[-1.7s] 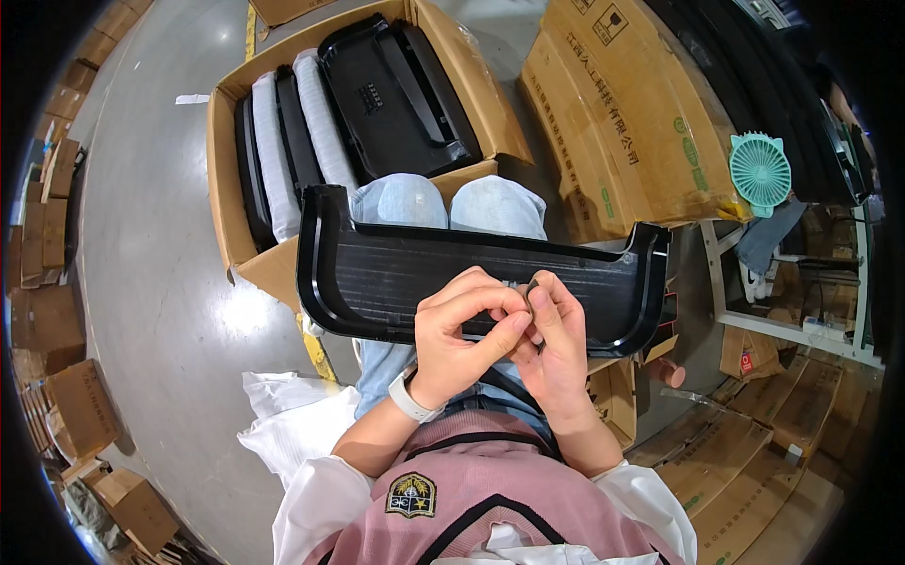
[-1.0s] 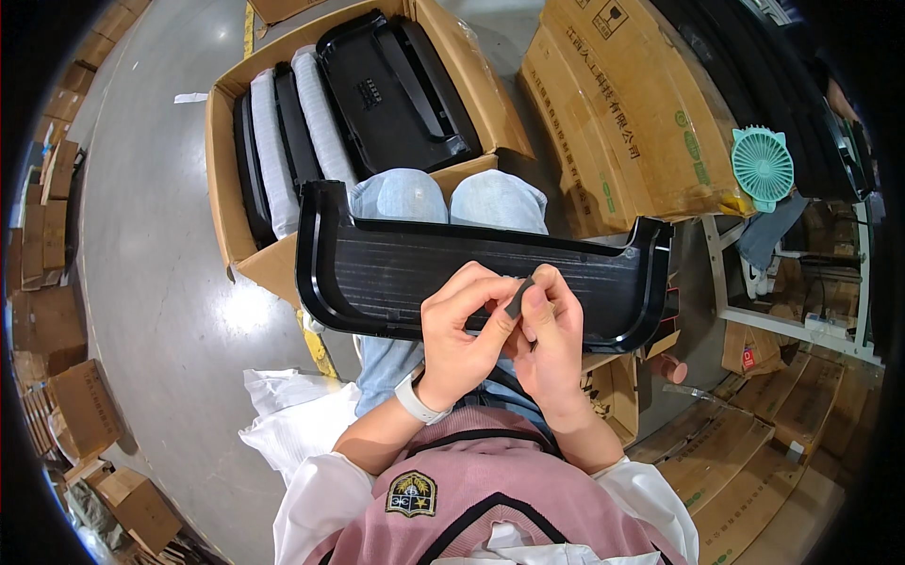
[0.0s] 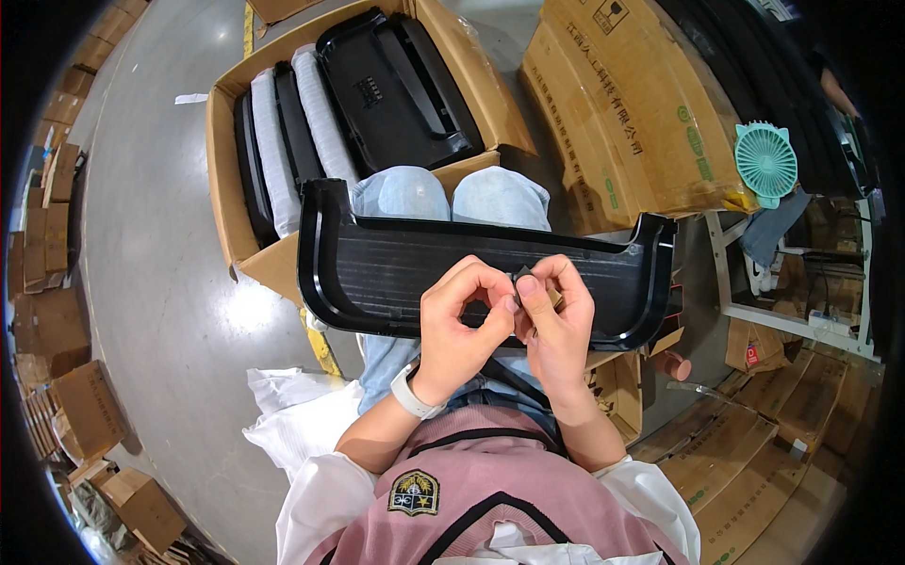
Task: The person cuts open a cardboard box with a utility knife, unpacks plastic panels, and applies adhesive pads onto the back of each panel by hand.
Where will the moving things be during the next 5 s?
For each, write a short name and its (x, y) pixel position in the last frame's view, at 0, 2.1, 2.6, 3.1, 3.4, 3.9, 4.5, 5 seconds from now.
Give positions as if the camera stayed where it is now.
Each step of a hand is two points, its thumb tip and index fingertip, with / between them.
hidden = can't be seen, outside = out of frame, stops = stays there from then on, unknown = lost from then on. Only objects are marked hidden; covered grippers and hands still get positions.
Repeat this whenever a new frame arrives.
black plastic panel: (484, 280) (480, 285) (503, 278) (548, 295) (806, 157) hidden (786, 43) (790, 43)
small dark adhesive pad: (520, 281) (523, 292) (540, 292) (586, 314) hidden hidden hidden hidden
left hand: (511, 299)/(509, 295) (404, 301)/(403, 297) (415, 279)/(411, 283) (381, 484)/(386, 471) (492, 416)/(473, 412) (521, 334)/(508, 358) (491, 318)/(488, 337) (481, 296)/(493, 315)
right hand: (525, 279)/(533, 287) (530, 307)/(535, 307) (560, 335)/(576, 321) (589, 374)/(614, 362) (801, 341)/(821, 361) unknown

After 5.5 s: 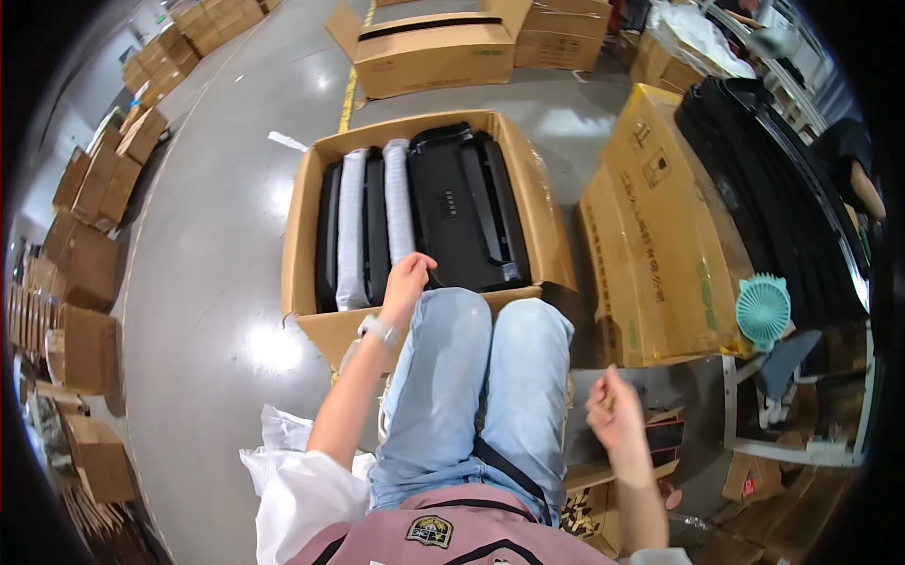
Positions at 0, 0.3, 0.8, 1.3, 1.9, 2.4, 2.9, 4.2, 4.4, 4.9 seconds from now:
black plastic panel: (452, 205) (450, 207) (449, 215) (465, 361) (488, 403) stops
small dark adhesive pad: hidden hidden hidden hidden (600, 399) (536, 400) (505, 396) (531, 406) (529, 409) (524, 406)
yellow backing paper: hidden hidden hidden hidden hidden hidden hidden (470, 406) (435, 395) (443, 399)
left hand: (421, 260)/(429, 272) (434, 249)/(421, 259) (417, 250)/(411, 263) (495, 461)/(494, 476) (515, 427)/(511, 426) (526, 416)/(530, 401) (502, 404)/(497, 403) (466, 415)/(461, 416) (430, 404)/(424, 406) (439, 406)/(433, 408)
right hand: (618, 367)/(606, 387) (578, 404)/(571, 405) (483, 357)/(484, 333) (576, 448)/(575, 439) (618, 384)/(603, 373) (546, 376)/(533, 356) (522, 391)/(512, 382) (537, 416)/(537, 411) (537, 423)/(540, 416) (527, 421)/(530, 416)

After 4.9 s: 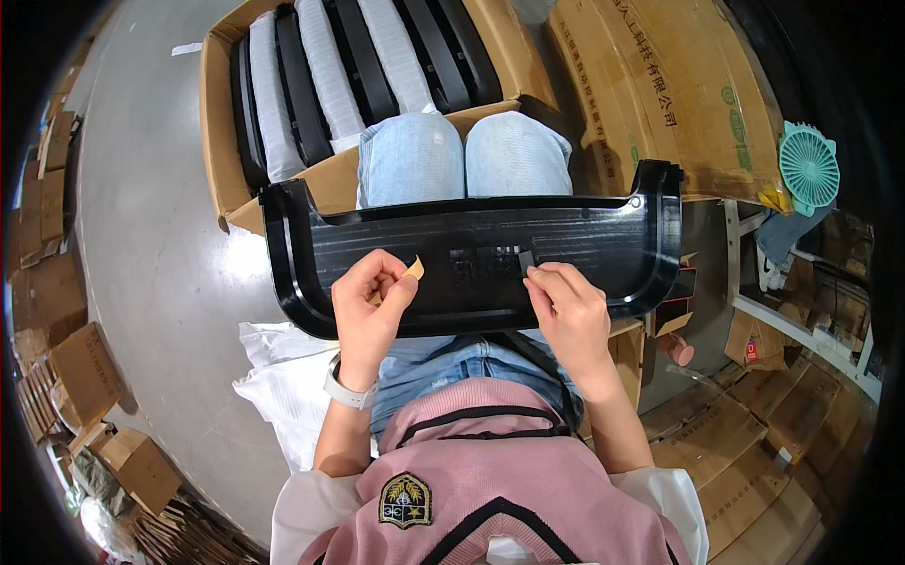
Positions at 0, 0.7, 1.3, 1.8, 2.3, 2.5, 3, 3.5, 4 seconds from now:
black plastic panel: (478, 264) (479, 263) (533, 242) hidden hidden hidden (856, 193) hidden hidden
small dark adhesive pad: (526, 261) (525, 262) (544, 254) hidden hidden hidden hidden hidden hidden
yellow backing paper: (414, 268) (418, 266) (367, 245) hidden hidden hidden hidden hidden hidden
left hand: (410, 279)/(403, 283) (413, 274)/(405, 279) (366, 244)/(354, 261) (551, 327)/(524, 337) (543, 254)/(534, 270) (524, 245)/(507, 252) (454, 225)/(452, 230) (454, 196)/(468, 213) (331, 130)/(336, 133)
right hand: (534, 282)/(537, 275) (534, 289)/(539, 281) (594, 319)/(622, 317) unknown

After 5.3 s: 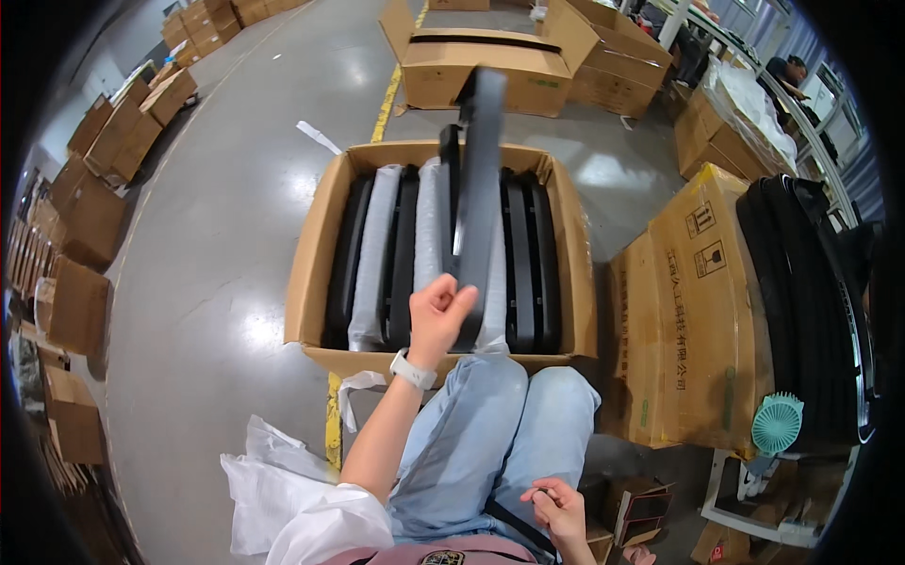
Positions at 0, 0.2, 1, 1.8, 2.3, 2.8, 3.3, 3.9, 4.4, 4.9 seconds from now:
black plastic panel: (475, 205) (543, 247) (545, 491) (531, 482) (531, 482) (531, 482) (531, 482) (532, 479) (570, 477) (818, 446)
small dark adhesive pad: hidden hidden (560, 501) (540, 509) (544, 511) (570, 500) (566, 497) (564, 494) (572, 484) (801, 453)
yellow backing paper: hidden hidden hidden hidden (532, 508) (452, 459) (454, 458) (456, 455) (454, 477) hidden
left hand: (470, 291)/(444, 310) (487, 415)/(461, 419) (499, 526)/(501, 516) (533, 524)/(528, 520) (515, 512)/(513, 511) (443, 468)/(438, 470) (445, 467)/(440, 469) (446, 463)/(441, 466) (441, 477)/(440, 469) (513, 540)/(485, 532)
right hand: (537, 494)/(532, 485) (521, 518)/(513, 513) (577, 491)/(570, 484) (549, 508)/(548, 495) (556, 516)/(554, 508) (570, 511)/(575, 511) (565, 510)/(571, 508) (559, 517)/(567, 514) (594, 538)/(606, 540) (764, 530)/(777, 539)

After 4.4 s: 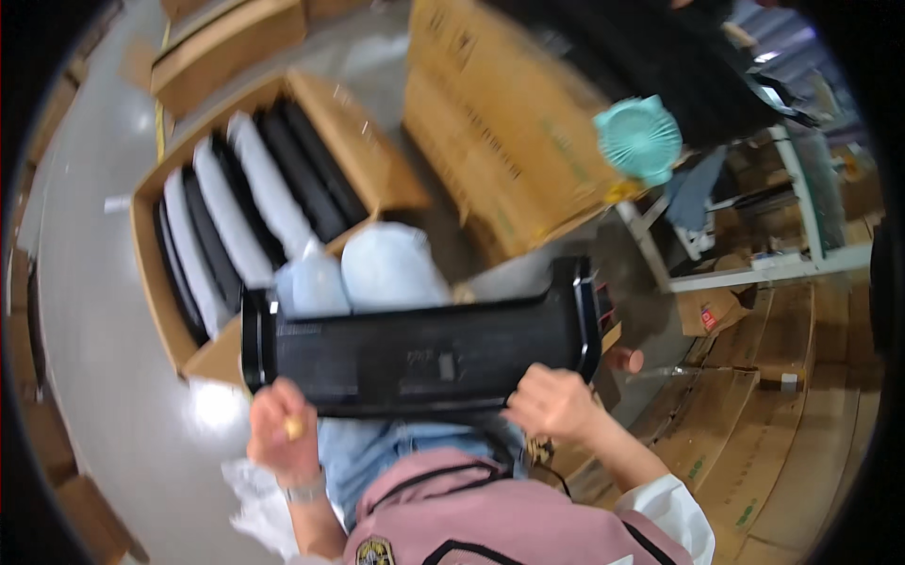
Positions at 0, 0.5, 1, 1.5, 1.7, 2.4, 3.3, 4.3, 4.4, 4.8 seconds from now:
black plastic panel: (421, 362) (680, 132) (648, 9) (611, 3) (611, 3) (611, 3) (611, 3) hidden hidden hidden
black plastic panel: (175, 275) (175, 275) (175, 275) (175, 275) (175, 275) (181, 311) (383, 358) (380, 407) stops
black plastic panel: hidden hidden hidden hidden hidden hidden (278, 268) (244, 274) stops
small dark adhesive pad: (447, 366) (677, 171) hidden hidden hidden hidden hidden hidden hidden hidden
left hand: (276, 433)/(278, 427) (354, 463)/(338, 466) (375, 434)/(360, 446) (336, 398)/(346, 402) (262, 335)/(273, 335) (200, 332)/(191, 349) (335, 477)/(320, 477) (403, 431)/(391, 422) (402, 430)/(392, 424) (404, 422)/(394, 420)
right hand: (519, 407)/(530, 403) (710, 298)/(743, 301) (688, 65)/(703, 65) (626, 87)/(633, 82) (491, 321)/(477, 315) (485, 353)/(474, 342) (422, 493)/(390, 502) (390, 395)/(361, 388) (387, 399)/(360, 384) (388, 391)/(360, 373)

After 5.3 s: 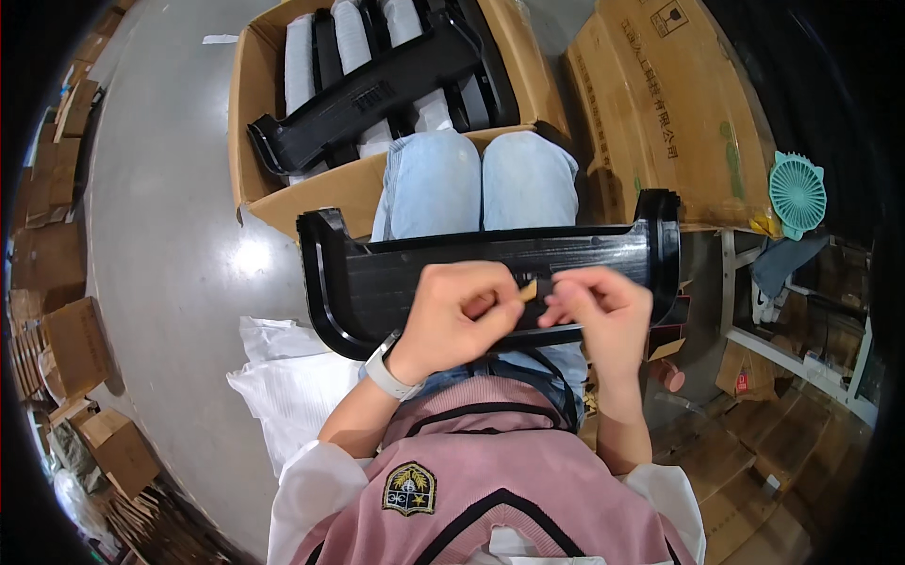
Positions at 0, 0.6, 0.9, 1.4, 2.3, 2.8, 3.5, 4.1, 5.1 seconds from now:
black plastic panel: (492, 287) (492, 287) (492, 287) (492, 287) (492, 287) (489, 287) (520, 257) hidden hidden
small dark adhesive pad: (543, 288) (543, 284) (541, 284) (539, 283) (540, 283) (539, 290) (551, 269) hidden hidden
yellow backing paper: (527, 291) (420, 264) (422, 265) (425, 264) (430, 262) (430, 262) (408, 245) hidden hidden
left hand: (508, 304)/(499, 306) (413, 276)/(404, 284) (416, 277)/(407, 284) (418, 277)/(409, 284) (422, 275)/(416, 281) (425, 272)/(417, 281) (393, 249)/(388, 253) (452, 350)/(424, 350) (510, 248)/(488, 269)
right hand: (570, 285)/(564, 277) (550, 298)/(558, 292) (547, 299)/(554, 293) (546, 299)/(552, 293) (543, 304)/(548, 297) (561, 338)/(568, 312) (622, 317)/(631, 301) (860, 312)/(873, 332) unknown

